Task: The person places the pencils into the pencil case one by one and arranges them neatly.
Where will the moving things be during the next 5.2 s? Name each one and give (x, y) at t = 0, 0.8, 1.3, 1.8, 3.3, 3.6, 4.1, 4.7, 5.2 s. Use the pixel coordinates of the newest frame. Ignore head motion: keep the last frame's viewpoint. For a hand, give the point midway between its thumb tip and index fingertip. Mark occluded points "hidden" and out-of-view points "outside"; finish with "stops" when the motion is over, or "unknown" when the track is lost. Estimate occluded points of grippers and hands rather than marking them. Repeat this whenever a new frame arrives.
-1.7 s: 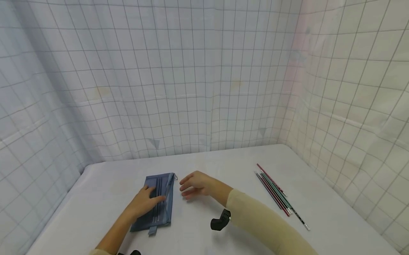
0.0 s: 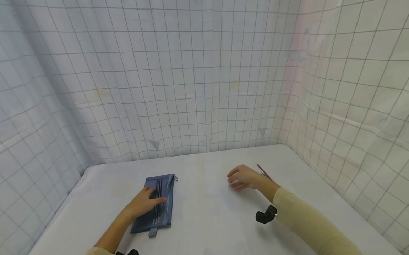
dark blue pencil: (269, 192) (269, 192) (269, 192) (268, 193) (253, 187) (246, 187) (232, 189) (212, 191) (190, 193)
right hand: (221, 179) (247, 173) (252, 175) (251, 180) (238, 173) (234, 173) (220, 175) (200, 177) (181, 179)

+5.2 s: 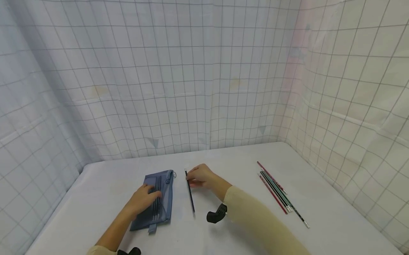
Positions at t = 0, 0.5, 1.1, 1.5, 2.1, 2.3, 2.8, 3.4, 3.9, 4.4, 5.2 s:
dark blue pencil: (190, 191) (177, 197) (168, 199) (165, 199) hidden hidden hidden hidden hidden hidden hidden
right hand: (180, 177) (169, 181) (163, 181) (162, 183) (163, 181) (169, 178) (180, 176) (194, 172) (207, 172) (222, 169) (245, 169)

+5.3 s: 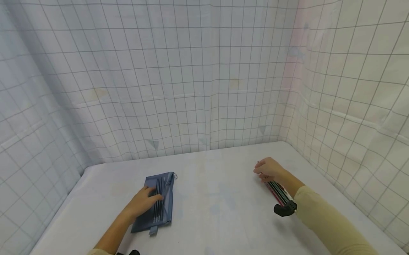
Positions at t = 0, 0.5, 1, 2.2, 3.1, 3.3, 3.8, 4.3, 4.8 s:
red pencil: (275, 196) (275, 196) (274, 195) (267, 190) (246, 190) (241, 190) (230, 191) (214, 193) (204, 196)
right hand: (248, 169) (254, 173) (255, 180) (250, 175) (231, 175) (226, 175) (215, 175) (199, 178) (190, 180)

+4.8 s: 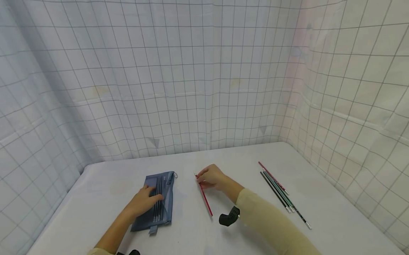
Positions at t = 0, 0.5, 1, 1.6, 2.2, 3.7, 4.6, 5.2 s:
red pencil: (204, 196) (199, 195) (191, 197) (180, 199) (171, 199) hidden hidden hidden
right hand: (190, 179) (186, 179) (178, 181) (169, 183) (165, 181) (167, 180) (184, 173) (203, 171)

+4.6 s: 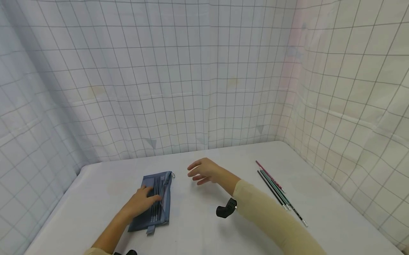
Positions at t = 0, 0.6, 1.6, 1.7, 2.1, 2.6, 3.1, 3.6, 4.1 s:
black pencil with white eraser: (272, 191) (272, 191) (272, 191) (272, 191) (272, 191) (272, 190) (272, 191) (269, 186) (268, 180)
right hand: (182, 172) (201, 170) (234, 172) (237, 171) (246, 172) (254, 176) (254, 177) (250, 175) (249, 168)

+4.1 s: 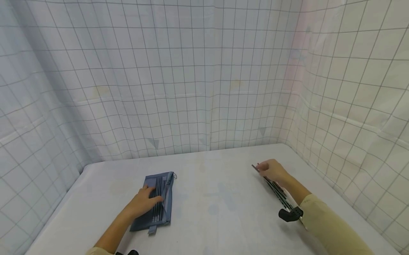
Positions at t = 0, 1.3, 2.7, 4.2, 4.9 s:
black pencil with white eraser: (270, 183) (240, 184) (202, 187) (181, 194) (173, 198)
right hand: (251, 170) (226, 168) (192, 170) (172, 177) (163, 184)

